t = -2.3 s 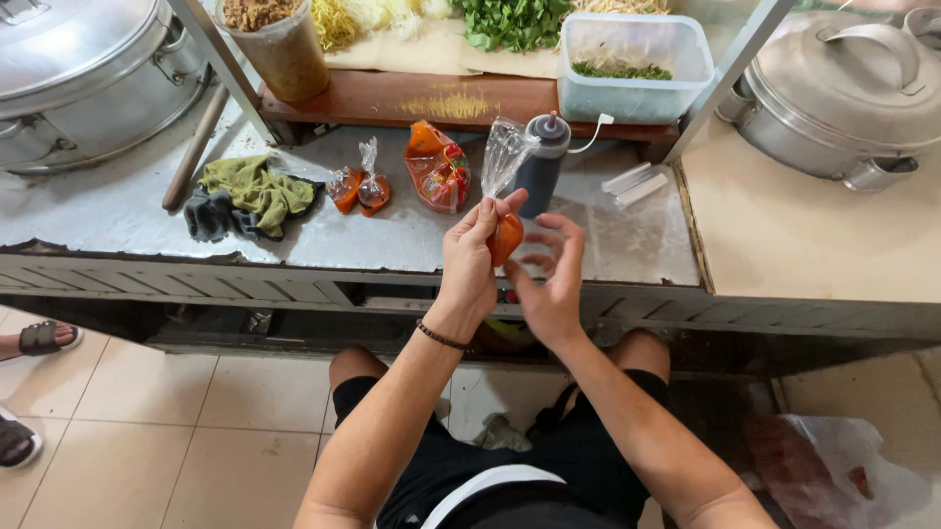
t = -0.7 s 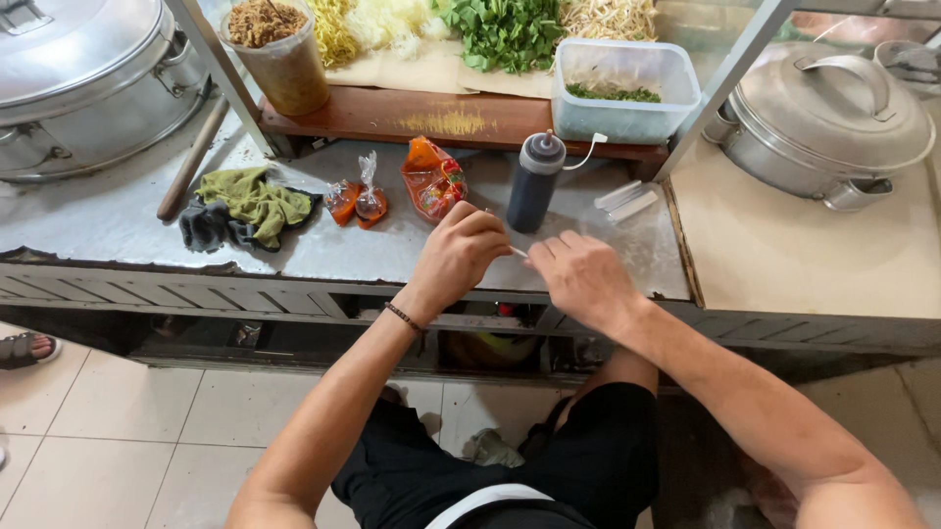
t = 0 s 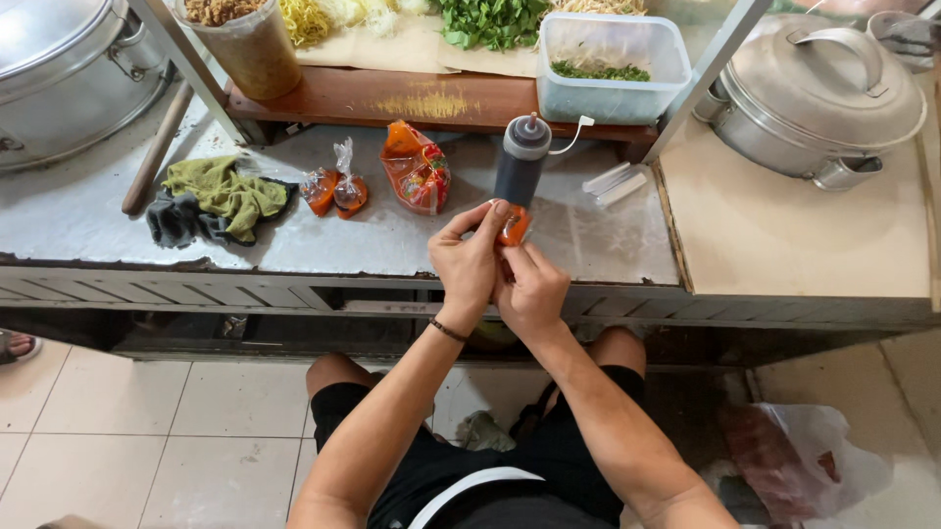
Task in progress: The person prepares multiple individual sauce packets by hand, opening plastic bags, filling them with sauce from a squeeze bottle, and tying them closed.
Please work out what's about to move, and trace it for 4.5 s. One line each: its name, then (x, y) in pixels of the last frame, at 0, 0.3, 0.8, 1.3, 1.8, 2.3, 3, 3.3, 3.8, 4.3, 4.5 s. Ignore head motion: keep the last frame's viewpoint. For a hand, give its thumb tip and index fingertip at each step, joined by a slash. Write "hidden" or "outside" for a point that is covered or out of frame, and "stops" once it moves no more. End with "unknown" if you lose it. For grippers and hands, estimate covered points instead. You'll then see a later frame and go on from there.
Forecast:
small clear bag of orange sauce: (513, 226) (489, 242) (488, 249) (491, 251) (495, 247) (403, 222) (297, 169) (303, 185) stops
small clear plastic bag for mixed sauce: hidden hidden hidden hidden hidden hidden hidden hidden (587, 200) (665, 170) (644, 189)
left hand: (510, 205)/(497, 205) (492, 218)/(487, 217) (495, 234)/(489, 231) (485, 231)/(489, 226) (497, 240)/(497, 238) (394, 218)/(394, 219) (296, 173)/(293, 172) (314, 216)/(295, 200) (566, 251)/(575, 213) (581, 223)/(582, 199) (601, 233)/(593, 190)
right hand: (496, 249)/(499, 255) (492, 231)/(501, 242) (496, 231)/(490, 222) (498, 219)/(499, 211) (495, 208)/(498, 218) (476, 212)/(474, 204) (490, 225)/(494, 224) (597, 193)/(610, 199) (597, 218)/(605, 211) (701, 154)/(688, 167) (676, 171)/(665, 181)

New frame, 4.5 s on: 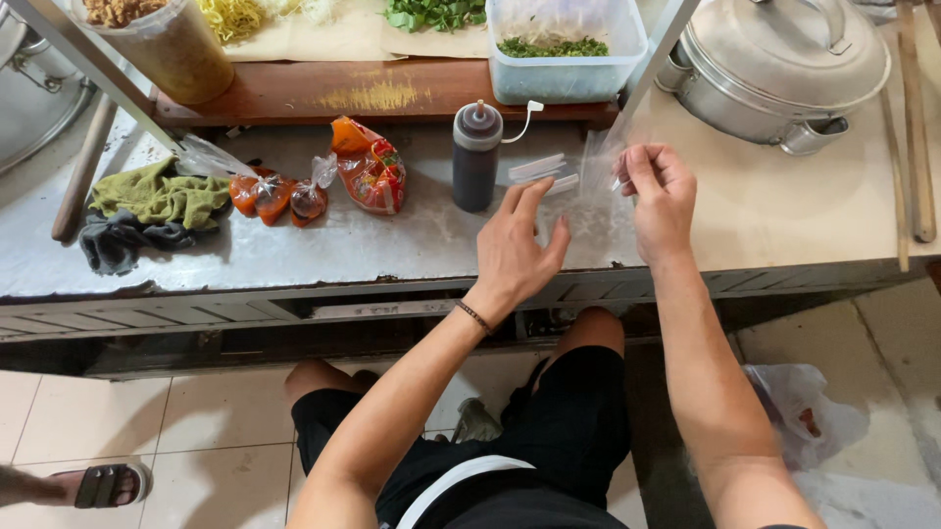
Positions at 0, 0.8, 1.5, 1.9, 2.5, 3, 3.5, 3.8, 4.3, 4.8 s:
small clear plastic bag for mixed sauce: (603, 169) (563, 269) (461, 220) (491, 259) (479, 237) (482, 241) (482, 224) (490, 216) (476, 223) (467, 228)
left hand: (560, 219)/(549, 174) (540, 229)/(534, 247) (408, 198)/(416, 200) (493, 251)/(474, 212) (462, 213)/(433, 206) (482, 226)/(476, 223) (468, 222)/(464, 215) (476, 231)/(463, 217) (472, 227)/(465, 213) (445, 223)/(446, 216)
right hand: (634, 147)/(624, 159) (547, 229)/(547, 187) (521, 247)/(515, 246) (485, 246)/(486, 249) (484, 214)/(485, 232) (497, 216)/(496, 225) (503, 214)/(512, 202) (494, 217)/(512, 188) (490, 215)/(509, 190) (474, 229)/(488, 218)

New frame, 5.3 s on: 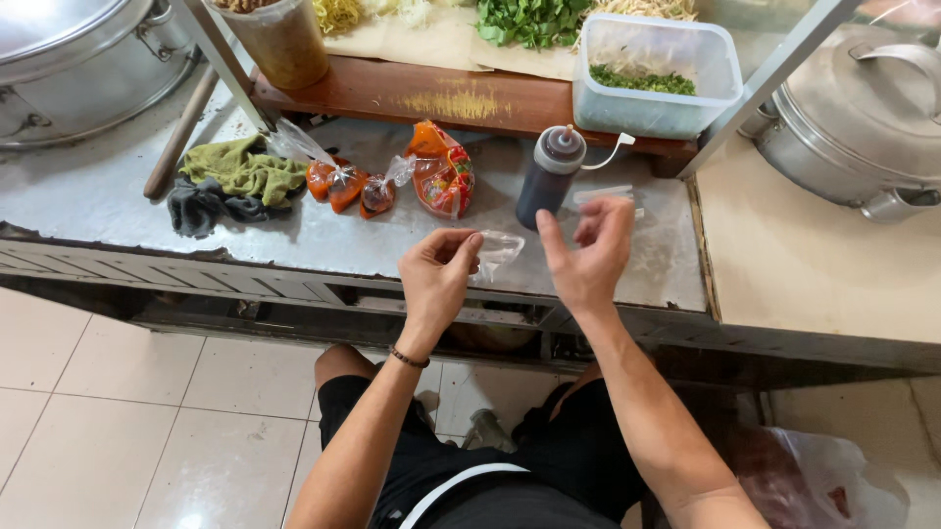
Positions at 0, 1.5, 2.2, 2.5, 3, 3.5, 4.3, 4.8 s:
small clear plastic bag for mixed sauce: (497, 251) (520, 236) (443, 236) (434, 236) (452, 237) (449, 237) (444, 236) (495, 247)
printed orange chili sauce pouch: (440, 170) (440, 170) (440, 170) (440, 173) (490, 199) (481, 205) (465, 179) (473, 181)
squeeze bottle of dark sauce: (550, 178) (550, 178) (550, 178) (550, 178) (550, 178) (550, 178) (550, 178) (574, 161)
left hand: (482, 235)/(480, 232) (508, 236)/(505, 230) (429, 229)/(431, 228) (415, 229)/(417, 230) (440, 223)/(443, 225) (437, 228)/(442, 230) (428, 224)/(432, 226) (482, 237)/(485, 241)
right hand: (533, 213)/(568, 202) (534, 245)/(530, 241) (447, 169)/(470, 145) (427, 187)/(439, 145) (495, 218)/(472, 190) (487, 219)/(471, 195) (461, 168)/(472, 152) (557, 176)/(624, 158)

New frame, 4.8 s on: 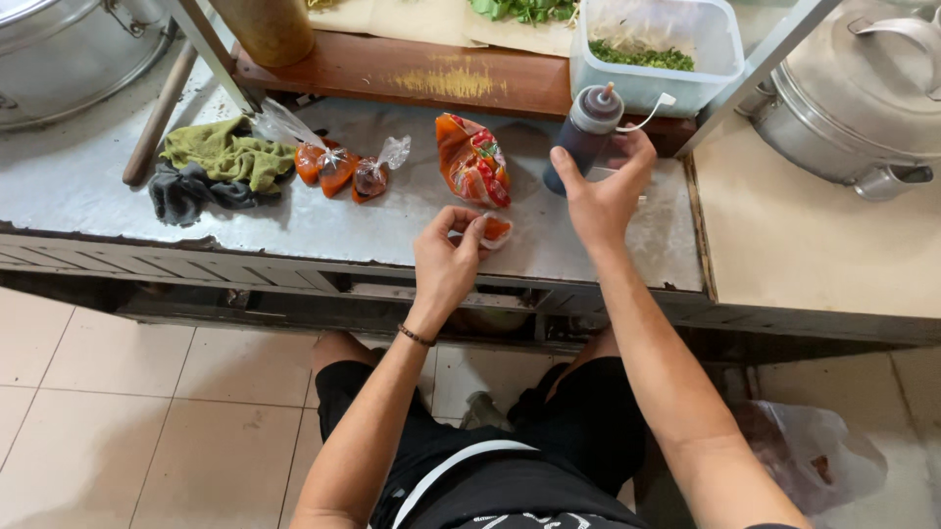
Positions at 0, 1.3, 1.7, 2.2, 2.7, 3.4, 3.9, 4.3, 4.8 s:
small clear plastic bag for mixed sauce: (494, 231) (521, 240) (518, 239) (517, 240) (515, 242) (539, 217) (548, 215) (536, 213) (554, 202)
squeeze bottle of dark sauce: (581, 141) (583, 194) (584, 155) (601, 141) stops
left hand: (481, 221)/(484, 225) (507, 223)/(509, 227) (502, 223)/(506, 223) (506, 224)/(508, 225) (507, 222)/(503, 225) (535, 198)/(530, 186) (541, 185)/(536, 183) (532, 170)/(528, 171) (530, 158)/(529, 161)
right hand: (557, 157)/(625, 138) (586, 207)/(575, 166) (559, 173)/(587, 137) (541, 229)/(541, 207) (532, 234)/(535, 204) (555, 194)/(551, 160) (557, 191)/(552, 155) (536, 214)/(541, 180) (573, 166)/(578, 166)

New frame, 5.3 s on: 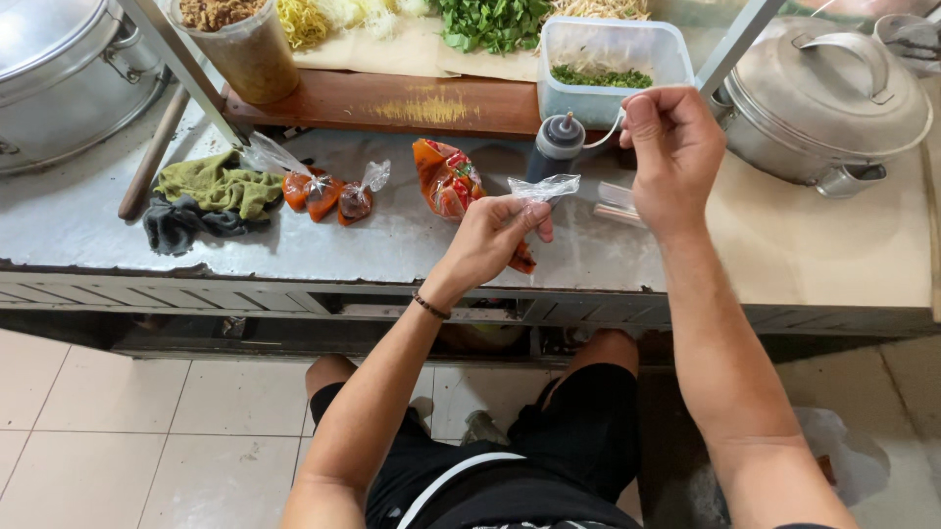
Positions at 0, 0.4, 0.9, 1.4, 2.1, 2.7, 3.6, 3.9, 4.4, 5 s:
small clear plastic bag for mixed sauce: (526, 235) (537, 242) (537, 245) (539, 254) (576, 230) (542, 217) (536, 214) (537, 218) (530, 217) (552, 244)
left hand: (547, 204)/(545, 234) (555, 225)/(545, 257) (550, 225)/(551, 257) (559, 232)/(560, 264) (575, 199)/(569, 239) (537, 177)/(554, 202) (519, 178)/(540, 199) (522, 179)/(541, 201) (539, 224)/(533, 242) (556, 241)/(552, 245)
right hand: (613, 113)/(611, 122) (574, 126)/(581, 107) (550, 201)/(565, 132) (522, 171)/(530, 170) (609, 97)/(599, 145) (535, 227)/(546, 211) (525, 226)/(560, 194) (544, 230)/(570, 199) (559, 232)/(540, 205) (608, 267)/(617, 276)

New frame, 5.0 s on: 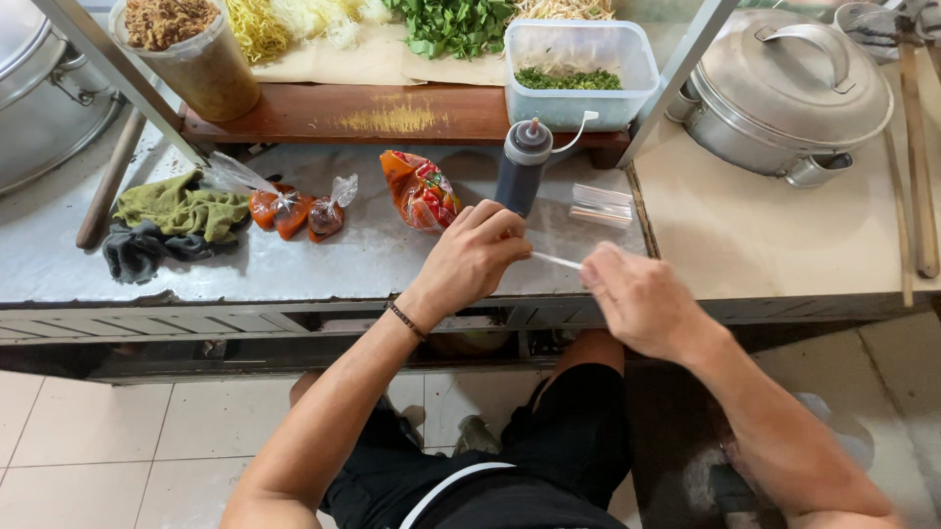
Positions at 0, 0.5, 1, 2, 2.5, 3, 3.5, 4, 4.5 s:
small clear plastic bag for mixed sauce: (526, 253) (542, 224) (524, 264) (511, 249) (521, 249) (534, 228) (504, 256) (287, 148) (296, 168)
left hand: (530, 249)/(526, 254) (540, 200)/(530, 197) (531, 243)/(524, 239) (508, 244)/(512, 237) (516, 238)/(516, 237) (525, 241)/(526, 238) (491, 247)/(491, 245) (289, 146)/(281, 148) (372, 192)/(368, 171)
right hand: (584, 273)/(594, 282) (519, 248)/(523, 251) (535, 230)/(534, 237) (519, 251)/(521, 251) (524, 221)/(519, 225) (533, 206)/(523, 215) (541, 226)/(542, 212) (505, 243)/(505, 236) (600, 214)/(601, 206)

